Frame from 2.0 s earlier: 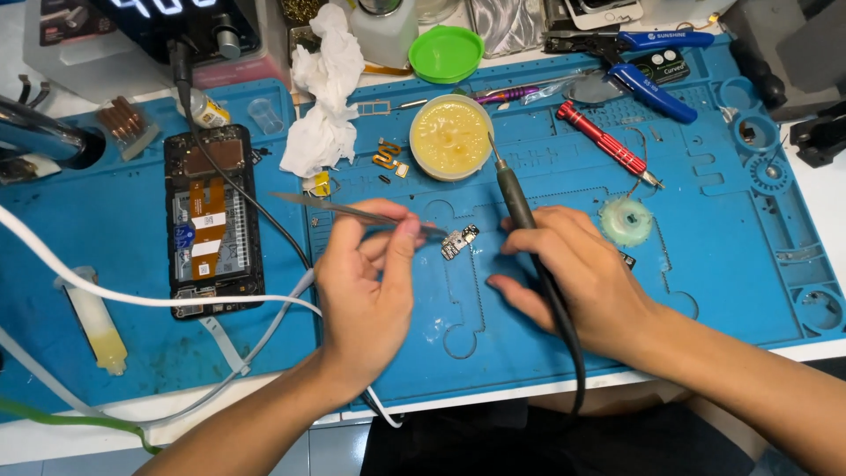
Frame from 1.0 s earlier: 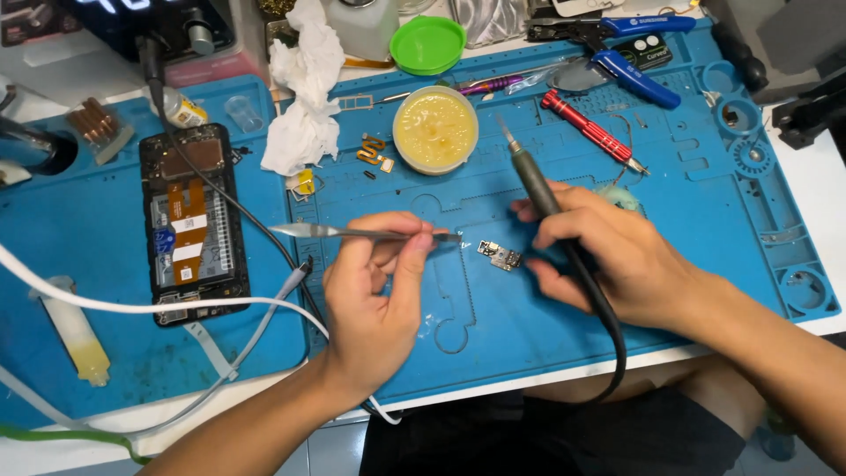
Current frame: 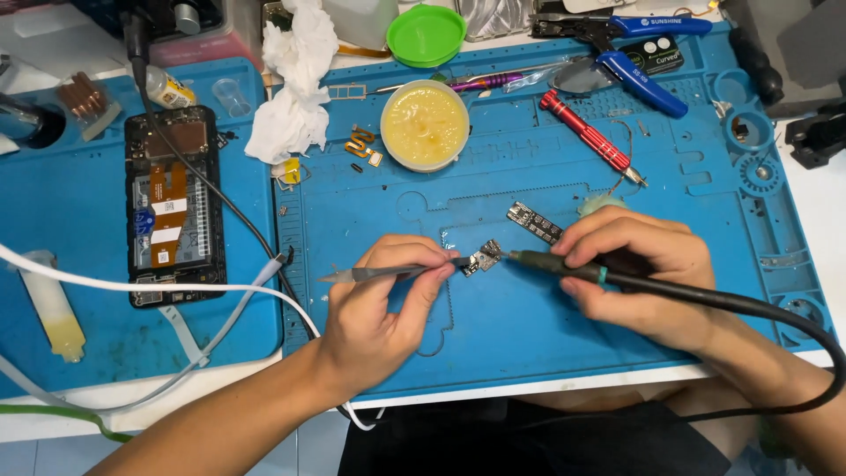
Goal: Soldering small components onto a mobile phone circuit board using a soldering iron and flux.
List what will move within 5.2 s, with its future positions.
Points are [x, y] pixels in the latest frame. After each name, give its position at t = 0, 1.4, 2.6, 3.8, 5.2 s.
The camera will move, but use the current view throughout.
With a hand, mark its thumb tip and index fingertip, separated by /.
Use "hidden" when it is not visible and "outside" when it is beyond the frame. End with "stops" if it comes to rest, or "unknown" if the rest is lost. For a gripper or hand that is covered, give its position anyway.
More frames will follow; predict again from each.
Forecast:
black soldering iron: [601, 275] [590, 289] [589, 285] [585, 276] [588, 268]
right hand: [560, 285]/[572, 268] [556, 294]/[558, 297] [552, 293]/[554, 293] [551, 292]/[552, 286] [558, 287]/[554, 279]

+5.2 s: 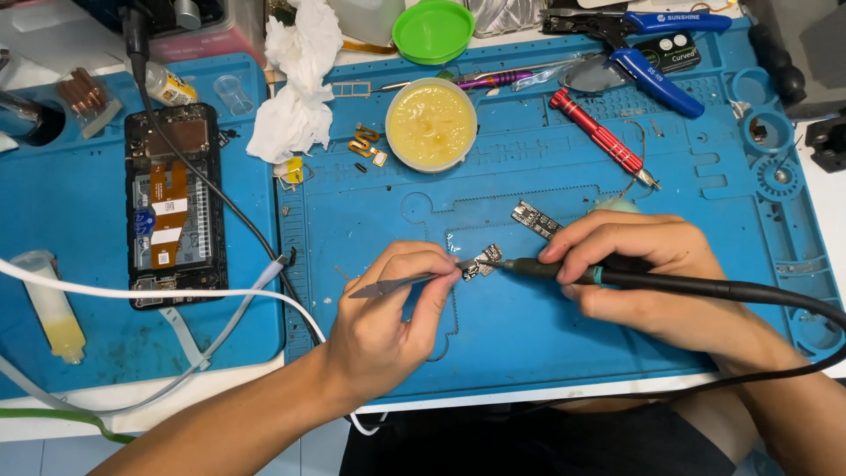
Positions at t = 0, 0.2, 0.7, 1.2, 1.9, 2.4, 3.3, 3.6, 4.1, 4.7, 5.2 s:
black soldering iron: [598, 275] [598, 275] [599, 281] [598, 289] [595, 292] [594, 295] [587, 300] [587, 299] [590, 298] [597, 292] [596, 293]
right hand: [567, 294]/[562, 286] [566, 294]/[561, 286] [567, 299]/[562, 291] [567, 307]/[562, 301] [564, 309]/[561, 305] [561, 309]/[563, 309] [559, 316]/[557, 312] [560, 316]/[559, 312] [559, 311]/[556, 311] [560, 304]/[563, 304] [566, 309]/[560, 306]

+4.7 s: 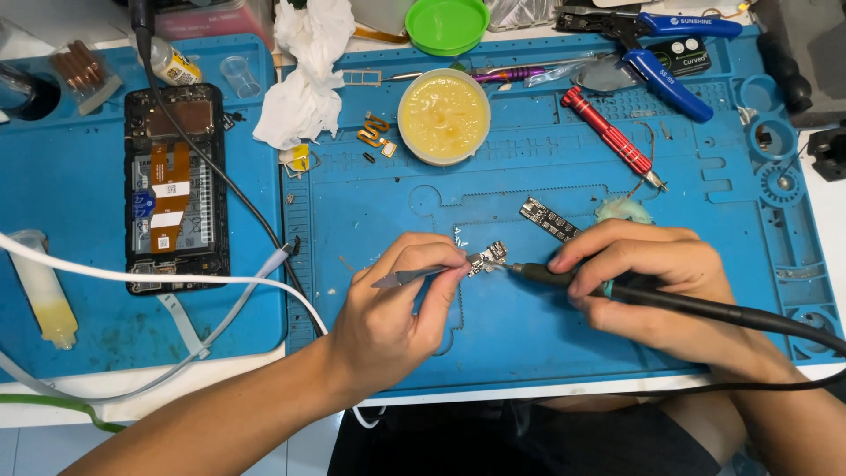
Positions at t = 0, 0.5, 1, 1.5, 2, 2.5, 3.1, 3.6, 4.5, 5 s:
black soldering iron: [608, 290] [607, 291] [598, 290] [595, 289] [612, 280] [526, 280] [545, 270] [578, 274] [662, 297] [641, 294]
thin metal spudger: [422, 272] [418, 273] [413, 269] [415, 265] [394, 260] [327, 182] [328, 184] [377, 220] [425, 267] [428, 262]
small phone circuit board: [486, 258] [487, 259] [483, 260] [484, 261] [479, 264] [474, 269] [486, 270] [508, 270] [523, 258] [526, 259]
left hand: [456, 266]/[457, 259] [458, 269]/[456, 259] [454, 266]/[448, 256] [454, 264]/[448, 255] [446, 256]/[437, 249] [380, 208]/[372, 193] [377, 211]/[372, 196] [431, 247]/[428, 236] [472, 264]/[478, 252] [475, 262]/[481, 248]
right hand: [570, 301]/[573, 301] [577, 306]/[570, 302] [566, 302]/[563, 300] [561, 301]/[559, 298] [569, 287]/[573, 281] [509, 269]/[497, 274] [503, 277]/[517, 271] [533, 286]/[550, 283] [621, 298]/[629, 269] [606, 295]/[602, 285]

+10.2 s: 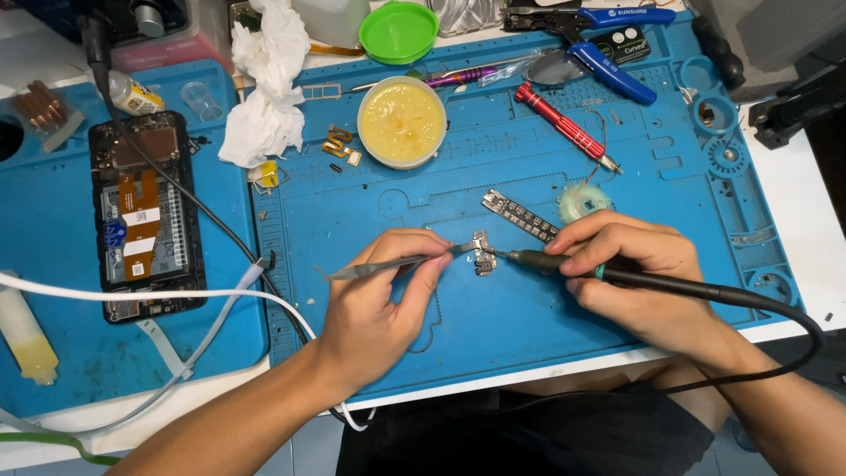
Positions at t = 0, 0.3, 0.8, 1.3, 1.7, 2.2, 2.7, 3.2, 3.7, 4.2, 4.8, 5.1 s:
black soldering iron: [600, 271] [598, 273] [594, 270] [592, 255] [592, 253] [602, 253] [600, 254] [608, 298] outside outside outside outside
thin metal spudger: [402, 262] [403, 260] [403, 261] [401, 264] [403, 263] [403, 263] [402, 262] [368, 226] [350, 231] [346, 209] stops
left hand: [442, 259]/[444, 247] [441, 261]/[442, 246] [441, 259]/[442, 247] [438, 261]/[443, 252] [437, 259]/[441, 250] [441, 261]/[442, 249] [441, 259]/[442, 248] [389, 237]/[382, 214] [348, 222]/[333, 192] [217, 349]/[211, 239] [215, 373]/[205, 344] [305, 331]/[292, 315]
right hand: [569, 279]/[565, 277] [565, 278]/[564, 276] [564, 278]/[559, 274] [566, 270]/[565, 264] [566, 267]/[562, 262] [571, 264]/[570, 259] [571, 266]/[567, 261] [567, 303]/[583, 275] outside outside [308, 16]/outside [524, 181]/[511, 166]

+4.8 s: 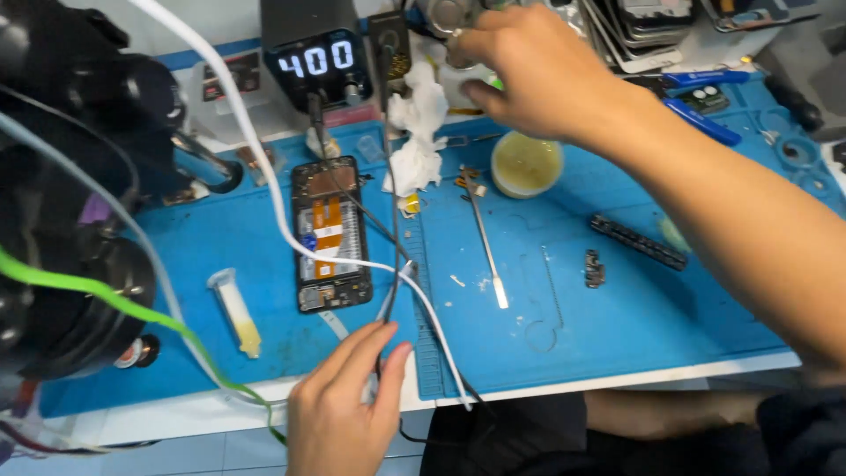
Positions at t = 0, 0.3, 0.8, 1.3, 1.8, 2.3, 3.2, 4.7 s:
thin metal spudger: [484, 238] [484, 238] [484, 238] [484, 238] [484, 238] [484, 238] [474, 240] [652, 211]
small phone circuit board: [595, 268] [595, 268] [583, 266] [567, 254] [595, 240] [600, 242] [650, 337] [580, 250]
left hand: [405, 350]/[395, 327] [492, 311]/[482, 298] [600, 294]/[570, 275] [563, 268]/[554, 258] [588, 242]/[593, 244] [604, 247]/[600, 248] [641, 346]/[631, 347] [571, 258]/[577, 248]
right hand: [470, 91]/[467, 62] [642, 206]/[627, 195] [607, 281]/[605, 259] [599, 248]/[608, 254] [621, 238]/[628, 223] [627, 232]/[632, 225] [479, 253]/[471, 219] [625, 236]/[630, 218]

